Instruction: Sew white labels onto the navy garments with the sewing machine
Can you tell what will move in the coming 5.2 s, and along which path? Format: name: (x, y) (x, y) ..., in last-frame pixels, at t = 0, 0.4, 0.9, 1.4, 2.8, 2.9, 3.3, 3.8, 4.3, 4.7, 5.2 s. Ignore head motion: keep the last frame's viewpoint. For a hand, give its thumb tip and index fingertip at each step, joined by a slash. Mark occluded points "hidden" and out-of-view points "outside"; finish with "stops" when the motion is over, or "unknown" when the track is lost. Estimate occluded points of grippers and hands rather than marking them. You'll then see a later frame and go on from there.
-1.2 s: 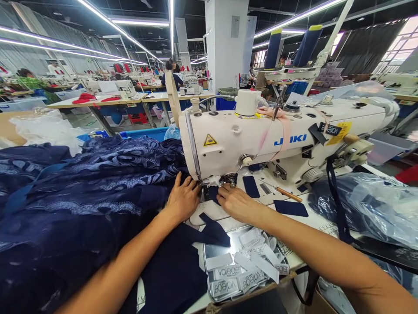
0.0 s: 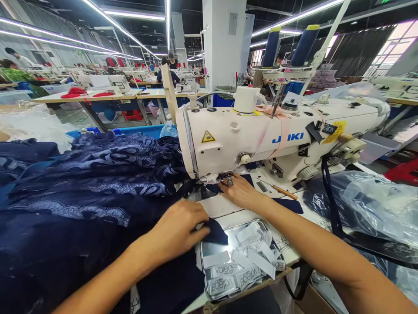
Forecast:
navy lace garment: (134, 231) (139, 243) (143, 237) (119, 250) (131, 243) (134, 240) (138, 222) (122, 247) (128, 240) (132, 239) (133, 242)
white printed label: hidden hidden hidden (223, 233) (209, 217) (208, 217) hidden hidden hidden hidden hidden
small navy fabric tab: (248, 180) (248, 180) (248, 180) (248, 180) (248, 180) (248, 180) (247, 183) (246, 183) (210, 199) (210, 201) (209, 203)
left hand: (204, 223)/(203, 225) (202, 223)/(208, 227) (207, 195)/(205, 194) (210, 206)/(206, 205) (219, 214)/(217, 214) (218, 214)/(216, 215) (207, 200)/(206, 201) (202, 209)/(201, 216) (200, 211)/(200, 213) (204, 212)/(205, 210) (202, 211)/(203, 213)
right hand: (222, 192)/(220, 188) (226, 193)/(225, 188) (244, 243)/(244, 242) (227, 233)/(226, 240) (213, 205)/(215, 208) (215, 207)/(215, 208) (252, 193)/(251, 191) (249, 189)/(250, 194) (210, 202)/(211, 204) (211, 200)/(211, 206) (214, 207)/(207, 210)

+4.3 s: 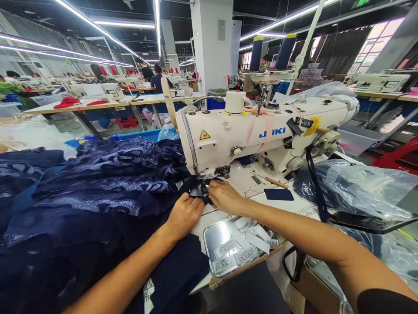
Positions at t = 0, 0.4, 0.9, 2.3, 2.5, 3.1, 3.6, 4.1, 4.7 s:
navy lace garment: (137, 231) (141, 230) (141, 233) (145, 230) (146, 230) (145, 232) (144, 228) (142, 224) (134, 223)
small navy fabric tab: (209, 194) (209, 194) (209, 196) (208, 190) (208, 189) (208, 189) (208, 187) (206, 187) (198, 186)
left hand: (201, 202)/(201, 205) (204, 203)/(205, 203) (203, 203)/(203, 205) (206, 202)/(211, 202) (206, 201)/(210, 202) (206, 200)/(210, 200) (206, 197)/(209, 198) (205, 204)/(210, 197) (178, 191)/(188, 189)
right hand: (209, 196)/(210, 197) (210, 194)/(211, 199) (213, 200)/(207, 203) (217, 192)/(207, 190) (218, 190)/(207, 189) (218, 189)/(206, 188) (216, 186)/(205, 186) (217, 186)/(206, 185) (210, 202)/(205, 193)

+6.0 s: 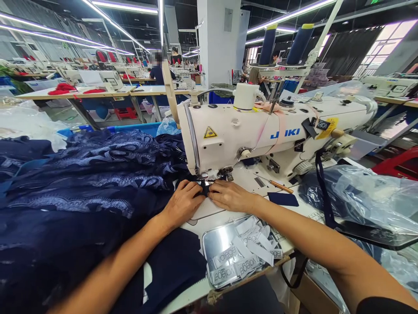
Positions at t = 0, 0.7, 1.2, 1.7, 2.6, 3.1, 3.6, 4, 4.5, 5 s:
navy lace garment: (134, 225) (130, 222) (128, 217) (126, 218) (125, 221) (127, 221) (128, 223) (130, 219) (131, 213) (128, 214)
left hand: (202, 198)/(205, 200) (195, 199)/(205, 197) (194, 195)/(204, 193) (198, 192)/(197, 192) (194, 188)/(195, 187) (193, 187)/(195, 185) (194, 185)/(194, 184) (193, 186)/(196, 185) (195, 186)/(198, 185) (194, 184)/(196, 182)
right hand: (211, 199)/(209, 198) (214, 199)/(207, 195) (210, 204)/(206, 190) (210, 196)/(207, 184) (222, 195)/(218, 197) (218, 195)/(216, 198) (216, 194)/(214, 195) (224, 188)/(216, 187) unknown

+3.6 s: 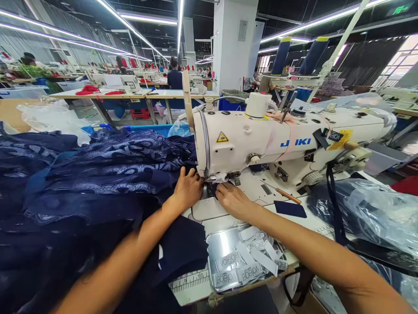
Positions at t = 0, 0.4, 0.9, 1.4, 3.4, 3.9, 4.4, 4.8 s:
navy lace garment: (137, 216) (140, 212) (142, 208) (139, 208) (86, 210) stops
navy lace garment: hidden hidden hidden hidden hidden (121, 301) (126, 277) (137, 249)
right hand: (222, 196)/(219, 198) (230, 192)/(222, 190) unknown

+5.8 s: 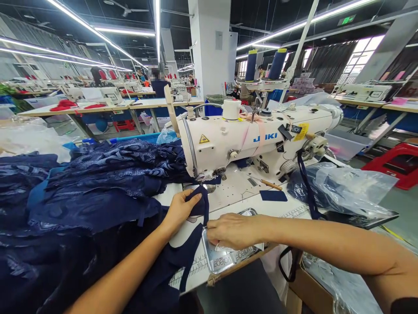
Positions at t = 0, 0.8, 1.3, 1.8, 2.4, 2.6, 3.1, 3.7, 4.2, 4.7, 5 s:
navy lace garment: (124, 257) (118, 259) (118, 259) (120, 258) (121, 258) (124, 255) (141, 217) (131, 241) (134, 234) stops
white printed label: hidden (199, 206) (202, 206) (196, 198) (195, 199) (196, 199) hidden hidden hidden hidden hidden
left hand: (204, 195)/(202, 199) (184, 189)/(186, 196) (188, 190)/(185, 203) (200, 194)/(198, 198) (202, 198)/(199, 200) (202, 199)/(200, 199) (197, 190)/(199, 193) (204, 202)/(203, 207) stops
right hand: (220, 245)/(219, 247) (202, 197)/(206, 198) (207, 197)/(211, 198) (200, 190)/(204, 192) (200, 193)/(202, 194) (199, 193)/(202, 194) (240, 168)/(237, 167) (245, 164)/(242, 165) (219, 193)/(220, 191) (225, 198)/(227, 196) (219, 198)/(222, 201)

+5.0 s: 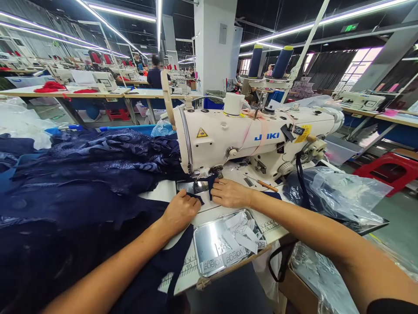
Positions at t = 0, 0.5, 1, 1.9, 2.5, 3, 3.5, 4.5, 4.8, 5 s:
navy lace garment: (118, 235) (113, 236) (115, 234) (114, 239) (117, 233) (113, 238) (113, 243) (120, 239) (117, 239) (119, 236)
small navy fabric tab: (212, 186) (200, 195) (200, 197) (200, 199) (201, 198) (196, 202) (198, 193) (200, 189) stops
left hand: (196, 200)/(194, 208) (191, 200)/(193, 204) (194, 200)/(195, 203) (194, 201)/(195, 206) (195, 200)/(195, 207) (185, 216)/(189, 213) (188, 205)/(196, 205) (196, 198)/(199, 200) stops
right hand: (213, 198)/(216, 201) (203, 195)/(207, 200) (203, 196)/(207, 200) (203, 199)/(200, 203) (205, 199)/(198, 201) (207, 204)/(201, 203) (207, 195)/(199, 193) (208, 188)/(198, 188) stops

